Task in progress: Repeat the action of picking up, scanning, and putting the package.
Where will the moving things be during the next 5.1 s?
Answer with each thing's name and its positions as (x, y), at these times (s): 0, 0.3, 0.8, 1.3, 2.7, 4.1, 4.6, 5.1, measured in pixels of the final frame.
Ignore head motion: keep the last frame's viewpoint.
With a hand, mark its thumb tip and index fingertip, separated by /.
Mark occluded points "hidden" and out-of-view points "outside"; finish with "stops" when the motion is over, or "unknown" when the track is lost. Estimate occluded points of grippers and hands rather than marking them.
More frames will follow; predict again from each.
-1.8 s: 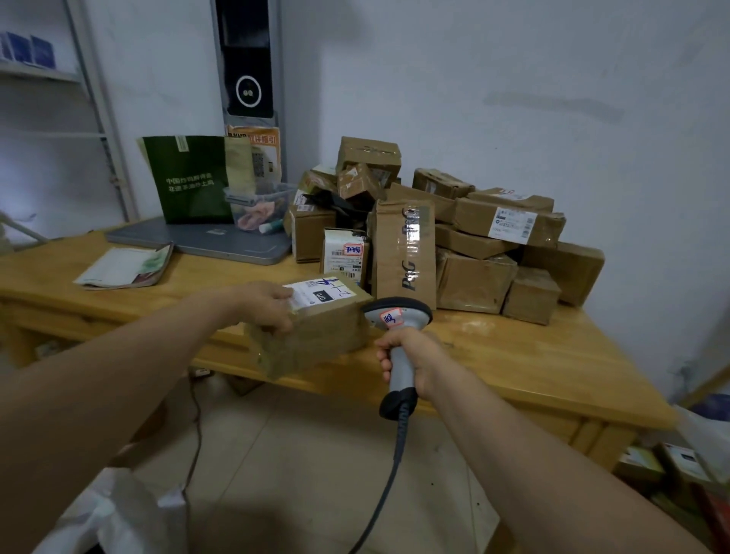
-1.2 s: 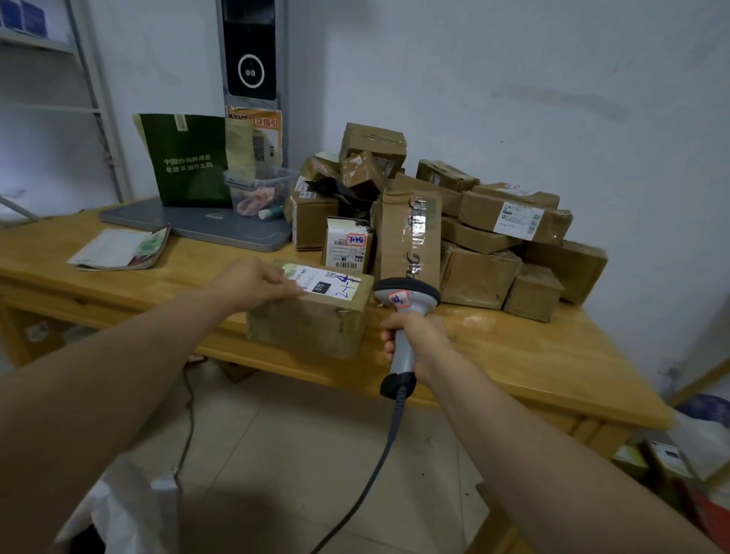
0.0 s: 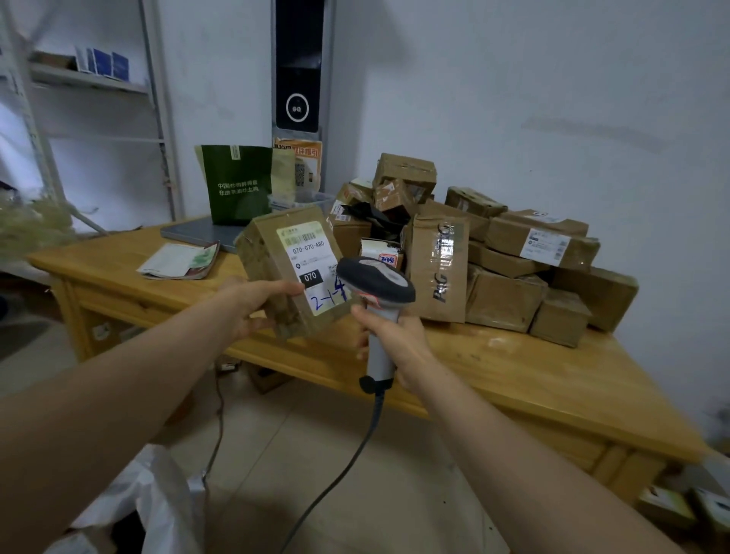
handheld barcode scanner: (380, 308) (372, 331) (366, 309) (356, 309) (153, 503) (96, 491) (100, 504) (118, 443)
taped cardboard box labelled 070: (293, 270) (270, 271) (269, 278) (261, 281) outside outside stops
white woven sack: (137, 508) (137, 508) (137, 508) (137, 508) (137, 508) outside outside outside
left hand: (305, 290)/(277, 280) (282, 295)/(256, 278) (274, 300)/(251, 279) (270, 300)/(246, 279) (23, 517)/outside unknown
right hand: (350, 309)/(360, 313) (342, 347)/(352, 348) (334, 329)/(345, 329) (324, 331)/(335, 332) (128, 534)/(141, 526) (79, 521)/(86, 507) (90, 526)/(94, 514) (108, 464)/(113, 453)

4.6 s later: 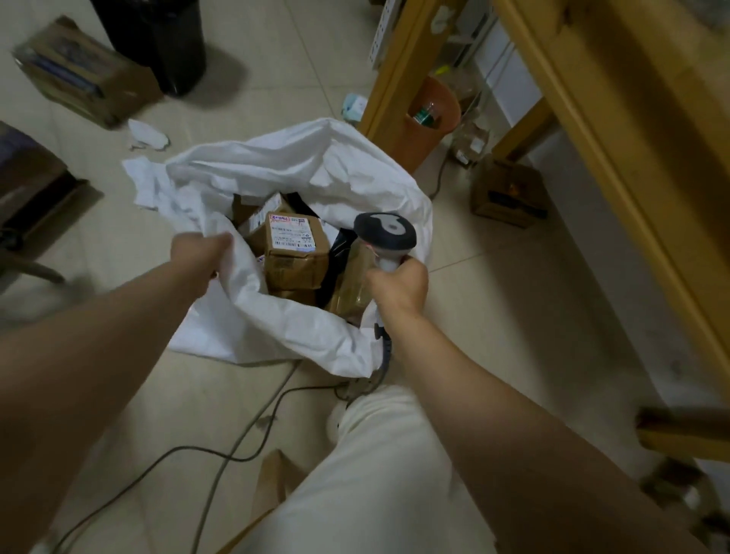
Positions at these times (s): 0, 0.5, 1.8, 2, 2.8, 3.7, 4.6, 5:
handheld barcode scanner: (386, 254) (446, 214) (422, 267) (446, 278) outside outside outside outside
white woven sack: (291, 251) (291, 237) (266, 280) (270, 294) (632, 486) stops
left hand: (229, 239)/(218, 246) (155, 240)/(153, 255) (152, 280)/(145, 283) (219, 257)/(181, 246) outside outside outside outside
right hand: (368, 266)/(378, 261) (420, 226)/(440, 225) (392, 272)/(418, 273) (412, 279)/(443, 281) outside outside outside outside

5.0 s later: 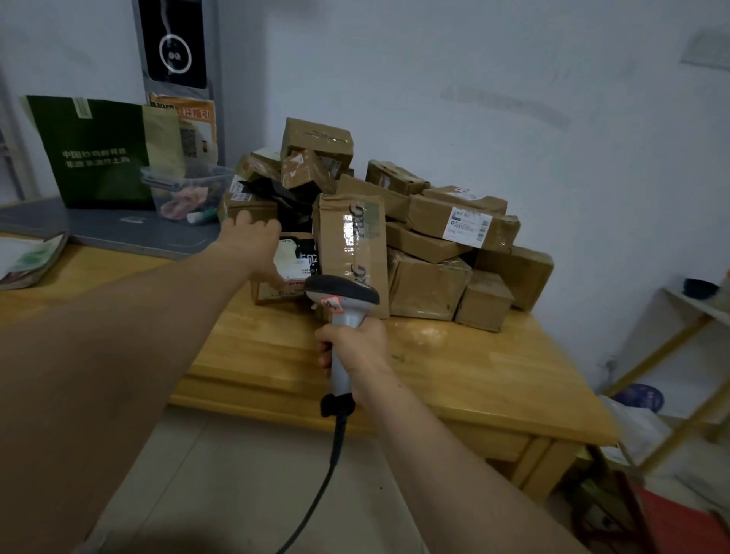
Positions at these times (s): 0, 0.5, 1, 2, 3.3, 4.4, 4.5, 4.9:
handheld barcode scanner: (344, 319) (285, 352) (202, 395) outside (353, 351) (336, 302) (333, 302) (307, 321)
small box with black printed side: (285, 268) (186, 299) (77, 323) outside hidden hidden hidden hidden
long P&G cardboard box: (352, 249) (352, 249) (352, 249) (352, 249) (352, 249) (280, 312) (270, 312) (231, 317)
left hand: (288, 287)/(273, 234) (198, 257)/(166, 264) (89, 267)/(57, 284) outside (278, 326)/(257, 287) (289, 283)/(260, 302) (260, 285)/(240, 296) (276, 307)/(224, 302)
right hand: (319, 339)/(325, 339) (252, 378)/(263, 371) (167, 431)/(177, 431) outside (317, 365)/(324, 369) (303, 311)/(308, 291) (295, 311)/(303, 293) (267, 330)/(276, 325)

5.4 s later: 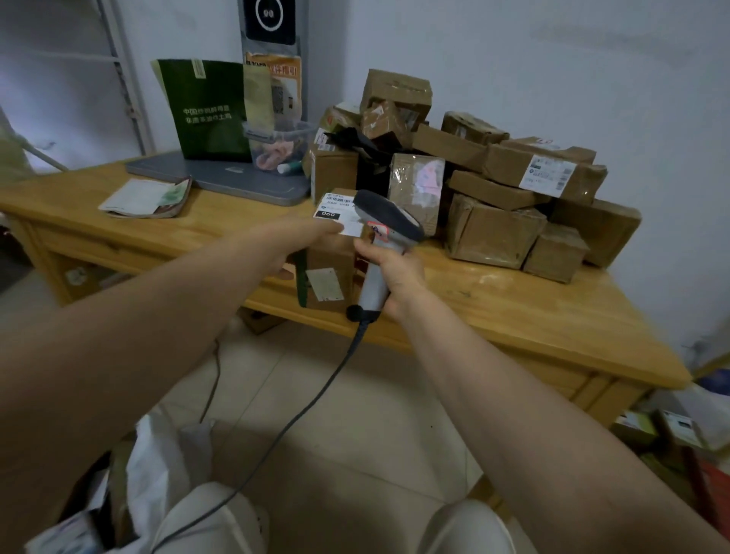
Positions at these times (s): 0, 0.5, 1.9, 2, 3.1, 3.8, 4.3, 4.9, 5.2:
handheld barcode scanner: (384, 242) (381, 291) (334, 237) (332, 238) (211, 340) (113, 390) (56, 433) outside outside
long P&G cardboard box: (331, 251) (319, 257) (241, 209) (239, 205) (49, 275) outside outside outside outside
white woven sack: (143, 480) (143, 480) (143, 480) (143, 480) (143, 480) outside (26, 539) outside outside
left hand: (343, 228)/(322, 233) (307, 294)/(314, 293) (247, 277)/(196, 197) (246, 275)/(195, 194) (85, 339)/(125, 291) outside outside outside outside
right hand: (350, 246)/(366, 245) (345, 308)/(367, 294) (296, 258)/(309, 258) (293, 259)/(306, 261) (176, 297)/(171, 332) (40, 414)/(80, 405) (9, 482)/(53, 443) outside outside

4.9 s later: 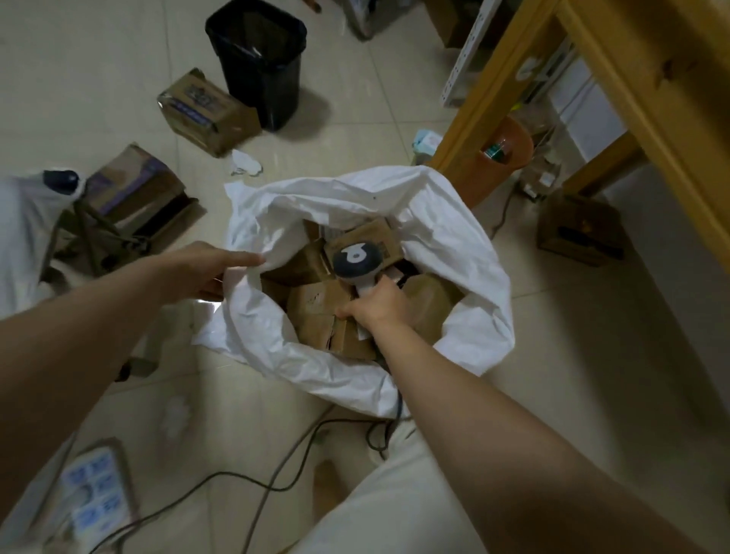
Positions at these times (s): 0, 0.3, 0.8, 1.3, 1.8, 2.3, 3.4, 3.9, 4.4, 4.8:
handheld barcode scanner: (362, 276) (342, 282) (380, 309) (354, 308) (380, 292) (680, 296) hidden hidden outside outside
long P&G cardboard box: (325, 318) (299, 309) (314, 308) stops
left hand: (266, 269)/(247, 272) (236, 275)/(228, 271) (259, 278)/(246, 265) (252, 276)/(237, 265) (278, 277)/(246, 229) (545, 277)/(564, 202) outside outside outside outside
right hand: (333, 304)/(362, 289) (320, 293)/(343, 292) (366, 317)/(376, 321) (340, 309)/(351, 320) (365, 296)/(372, 296) (641, 289)/(636, 300) unknown

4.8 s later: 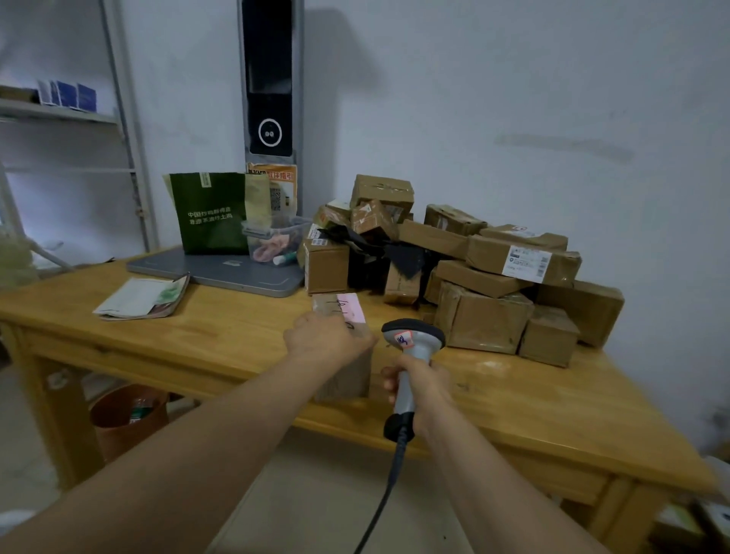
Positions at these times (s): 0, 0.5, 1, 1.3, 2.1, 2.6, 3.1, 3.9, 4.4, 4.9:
handheld barcode scanner: (412, 359) (414, 354) (385, 363) (380, 352) (364, 341) (279, 380) (101, 515) (278, 390) (489, 334) (598, 317)
small taped box with pink label: (341, 343) (318, 338) (293, 335) (283, 324) (270, 324) (164, 362) outside hidden hidden hidden
left hand: (369, 329)/(333, 324) (311, 337)/(292, 340) (278, 362)/(260, 358) (275, 354)/(254, 346) (262, 355)/(244, 347) (151, 361)/(135, 376) outside (208, 383)/(184, 371) (413, 319)/(402, 291) (538, 295)/(543, 251)
right hand: (390, 361)/(393, 366) (388, 356)/(389, 360) (354, 361)/(354, 369) (343, 361)/(359, 364) (326, 353)/(342, 357) (242, 395)/(260, 396) (62, 552)/(69, 550) (247, 404)/(252, 410) (464, 338)/(467, 342) (566, 317)/(572, 321)

